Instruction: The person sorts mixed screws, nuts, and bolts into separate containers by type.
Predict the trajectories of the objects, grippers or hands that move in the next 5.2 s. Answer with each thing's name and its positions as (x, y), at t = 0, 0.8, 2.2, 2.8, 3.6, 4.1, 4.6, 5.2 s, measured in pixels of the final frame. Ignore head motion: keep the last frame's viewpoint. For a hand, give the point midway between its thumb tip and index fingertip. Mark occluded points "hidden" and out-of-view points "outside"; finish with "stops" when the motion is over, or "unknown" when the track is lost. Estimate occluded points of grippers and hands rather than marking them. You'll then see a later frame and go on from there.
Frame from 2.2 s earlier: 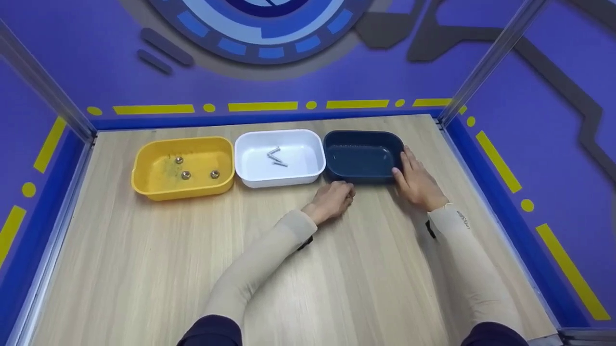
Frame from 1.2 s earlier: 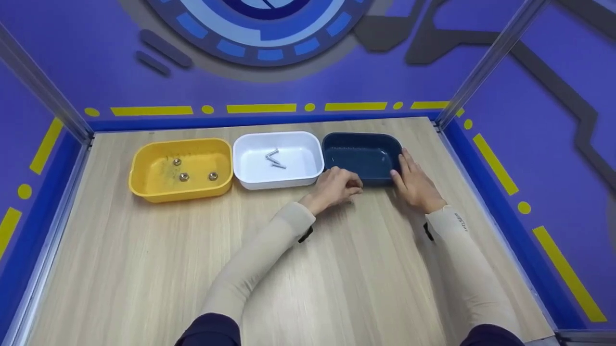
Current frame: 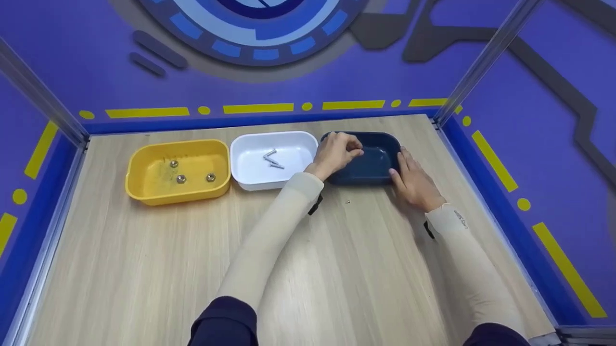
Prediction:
tiny dark screw: (362, 151) (360, 147) hidden hidden (349, 167) stops
left hand: (366, 154) (363, 150) (366, 157) (362, 177) (356, 201) (353, 204) stops

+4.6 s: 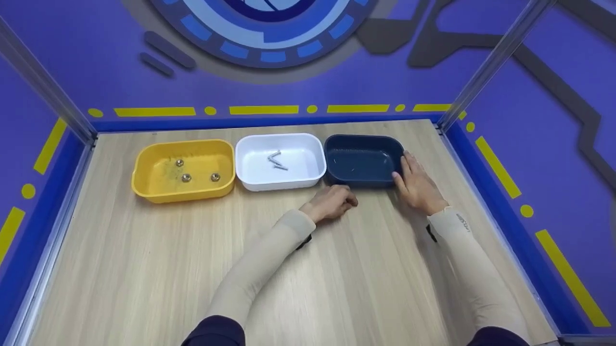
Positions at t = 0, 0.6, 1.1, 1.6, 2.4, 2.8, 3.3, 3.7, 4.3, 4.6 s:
tiny dark screw: hidden hidden hidden hidden hidden hidden hidden (366, 188) (367, 174) (367, 163)
left hand: (357, 210) (354, 208) (355, 208) (355, 208) (354, 209) (358, 204) (365, 198) (370, 191) (370, 177) (371, 166)

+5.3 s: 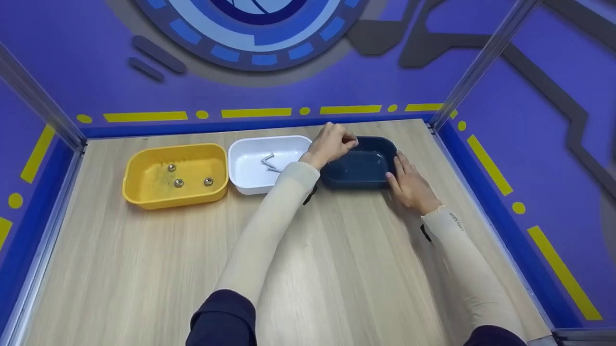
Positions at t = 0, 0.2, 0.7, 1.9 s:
left hand: (361, 144) (363, 144) (364, 144) (353, 159)

